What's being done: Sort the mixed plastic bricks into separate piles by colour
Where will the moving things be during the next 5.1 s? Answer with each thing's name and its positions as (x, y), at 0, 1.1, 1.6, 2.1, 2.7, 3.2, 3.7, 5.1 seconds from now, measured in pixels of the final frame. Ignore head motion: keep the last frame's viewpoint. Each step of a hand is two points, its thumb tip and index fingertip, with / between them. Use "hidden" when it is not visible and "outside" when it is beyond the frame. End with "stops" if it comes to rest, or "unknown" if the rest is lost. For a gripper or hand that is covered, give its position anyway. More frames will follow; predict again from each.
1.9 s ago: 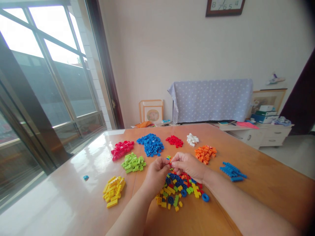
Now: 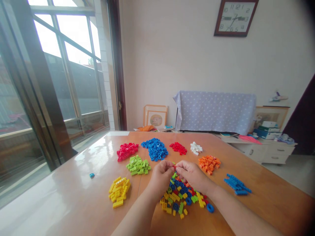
small red brick: (174, 167) (184, 152) hidden hidden hidden hidden hidden hidden
small orange brick: hidden hidden hidden hidden (178, 166) (180, 167) (180, 166) (201, 157)
left hand: (176, 169)/(174, 169) (162, 161)/(164, 163) (161, 161)/(163, 162) (164, 161)/(164, 163) (165, 163)/(166, 165) stops
right hand: (177, 168)/(177, 172) (185, 153)/(187, 156) (182, 149)/(183, 153) (189, 160)/(187, 159) (183, 171)/(176, 164) (182, 168)/(180, 168) (184, 168)/(181, 167) (204, 159)/(201, 155)

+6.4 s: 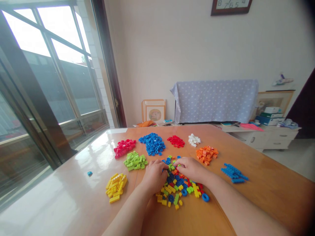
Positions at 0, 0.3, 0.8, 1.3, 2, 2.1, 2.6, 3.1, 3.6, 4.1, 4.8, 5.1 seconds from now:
left hand: (165, 172)/(169, 170) (165, 172)/(169, 171) (166, 171)/(169, 171) (166, 172)/(169, 171) (146, 161)/(145, 160) (141, 160)/(141, 161) (138, 160)/(138, 157) (153, 163)/(156, 163) (159, 168)/(161, 167) (162, 171)/(162, 171) (159, 153)/(155, 155) (157, 150)/(154, 152)
right hand: (179, 168)/(174, 167) (177, 169)/(173, 168) (176, 169)/(174, 169) (173, 170)/(170, 171) (173, 163)/(173, 167) (173, 163)/(175, 169) (178, 159)/(176, 162) (181, 162)/(178, 162) (180, 162)/(177, 163) (180, 161)/(179, 164) (190, 151)/(188, 155) (191, 151)/(189, 154)

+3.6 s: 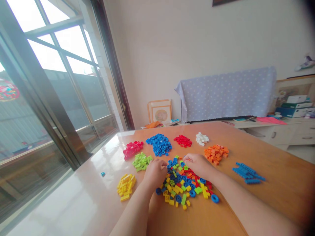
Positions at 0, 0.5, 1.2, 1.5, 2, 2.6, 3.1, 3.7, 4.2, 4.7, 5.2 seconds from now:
left hand: (165, 168)/(167, 167) (169, 171)/(169, 171) (165, 153)/(161, 155) (163, 151)/(160, 153) (157, 150)/(158, 151) (154, 156)/(157, 156) (155, 156)/(155, 158) (166, 160)/(170, 160) (166, 158)/(171, 156) (168, 159)/(170, 159) (178, 159)/(175, 158)
right hand: (186, 162)/(184, 163) (187, 161)/(185, 164) (197, 151)/(195, 154) (197, 150)/(196, 154) (196, 150)/(193, 152) (195, 151)/(193, 154) (195, 151)/(193, 154) (194, 152)/(192, 155) (193, 152)/(191, 155) (193, 152)/(191, 155) (190, 158)/(186, 157)

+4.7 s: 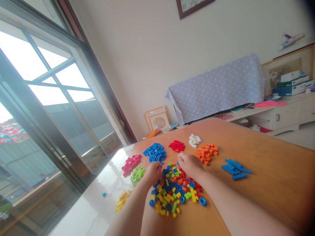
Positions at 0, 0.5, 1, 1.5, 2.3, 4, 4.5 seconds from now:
small orange brick: hidden (161, 167) (158, 167) (157, 168) (163, 171) hidden (200, 151)
right hand: (180, 158)/(180, 161) (177, 164)/(175, 164) (179, 177)/(176, 177) (175, 179)/(173, 178) (164, 171)/(167, 174) unknown

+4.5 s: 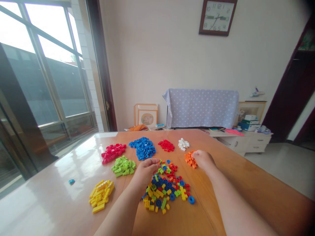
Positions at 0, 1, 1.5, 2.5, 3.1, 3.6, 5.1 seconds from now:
left hand: (161, 165)/(160, 162) (159, 161)/(155, 159) (156, 160)/(152, 158) (151, 182)/(152, 175) (153, 177)/(153, 178) (155, 173)/(154, 176) (156, 170)/(157, 173)
right hand: (193, 156)/(193, 158) (199, 155)/(198, 154) (198, 158)/(197, 159) (165, 189)/(165, 180) (167, 188)/(165, 187) (167, 195)/(163, 193) (166, 179)/(167, 180)

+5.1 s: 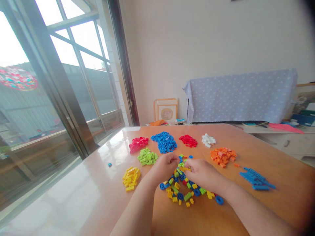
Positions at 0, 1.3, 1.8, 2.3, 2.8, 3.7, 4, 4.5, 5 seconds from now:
long yellow brick: (185, 169) (145, 181) hidden hidden hidden hidden hidden hidden hidden
left hand: (179, 162)/(179, 165) (143, 177)/(142, 182) (144, 180)/(148, 178) (181, 176)/(176, 174) (151, 175)/(153, 177) (147, 182)/(152, 181) (161, 179)/(165, 177) (168, 173)/(175, 166) (171, 172)/(176, 170)
right hand: (189, 172)/(190, 174) (191, 163)/(189, 164) (189, 166)/(186, 166) (181, 179)/(181, 181) (182, 179)/(179, 177) (186, 168)/(185, 171) (192, 162)/(191, 166) (194, 160)/(192, 163) (191, 162)/(190, 167)

